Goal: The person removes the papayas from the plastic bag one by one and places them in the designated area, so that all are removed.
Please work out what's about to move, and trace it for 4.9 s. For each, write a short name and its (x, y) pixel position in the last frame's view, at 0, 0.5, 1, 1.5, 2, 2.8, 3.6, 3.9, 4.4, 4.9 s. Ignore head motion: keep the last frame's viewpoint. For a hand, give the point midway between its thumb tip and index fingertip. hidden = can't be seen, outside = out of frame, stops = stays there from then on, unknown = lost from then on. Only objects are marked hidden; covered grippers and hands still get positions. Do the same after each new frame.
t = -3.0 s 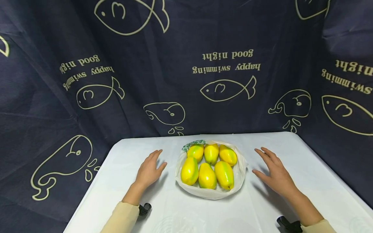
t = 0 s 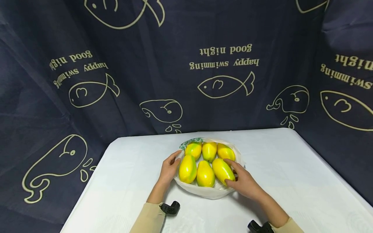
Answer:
yellow-green papaya: (223, 172) (228, 163) (239, 152) (248, 148) (253, 148) (256, 150) stops
right hand: (225, 171) (233, 162) (245, 151) (255, 147) (259, 147) (262, 149) (265, 149) (266, 150) (264, 145) (252, 144)

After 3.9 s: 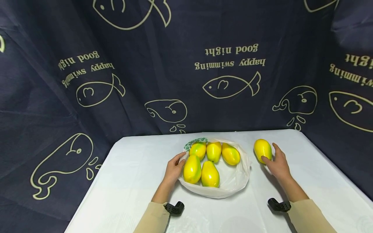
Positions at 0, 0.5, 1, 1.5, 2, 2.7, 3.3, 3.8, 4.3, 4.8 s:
right hand: (271, 151) (270, 147) (258, 145) (240, 150) (228, 158) (214, 167) (210, 171) (209, 171) (211, 171) (216, 168)

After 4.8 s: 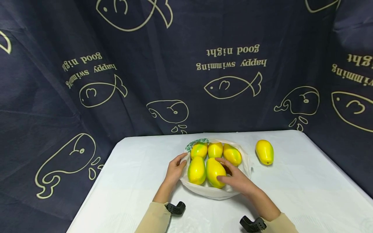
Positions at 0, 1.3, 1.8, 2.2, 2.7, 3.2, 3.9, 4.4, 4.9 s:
yellow-green papaya: (216, 173) (220, 171) (220, 171) (225, 165) (235, 158) (251, 151) (272, 143) (283, 147) (285, 152)
right hand: (217, 169) (226, 166) (222, 168) (227, 162) (239, 155) (255, 148) (278, 140) (288, 144) (291, 148)

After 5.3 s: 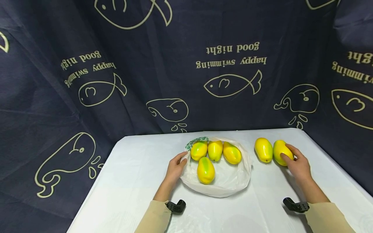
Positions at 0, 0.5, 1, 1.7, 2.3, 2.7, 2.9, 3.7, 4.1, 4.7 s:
right hand: (289, 149) (288, 150) (288, 148) (270, 140) (251, 141) (231, 147) (226, 149) (211, 162) (208, 166) (206, 168)

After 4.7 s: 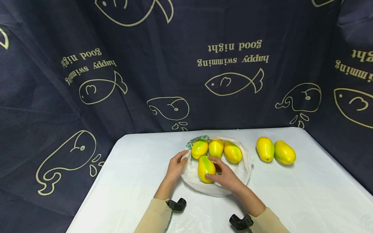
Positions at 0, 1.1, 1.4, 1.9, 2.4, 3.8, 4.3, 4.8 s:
yellow-green papaya: (207, 170) (214, 161) (220, 156) (233, 153) (249, 152) (297, 152) (306, 155) (308, 161)
right hand: (207, 167) (217, 159) (225, 156) (237, 152) (252, 152) (303, 151) (313, 154) (314, 158)

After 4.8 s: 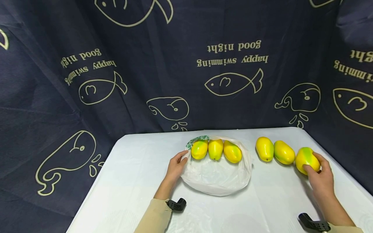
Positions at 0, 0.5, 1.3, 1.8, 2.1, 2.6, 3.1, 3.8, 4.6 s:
left hand: (188, 155) (187, 155) (188, 155) (187, 155) (188, 155) (188, 155) (188, 155) (188, 155) (195, 147)
right hand: (314, 158) (312, 161) (315, 160) (297, 149) (279, 147) (255, 149) (247, 153) (248, 157) (246, 161)

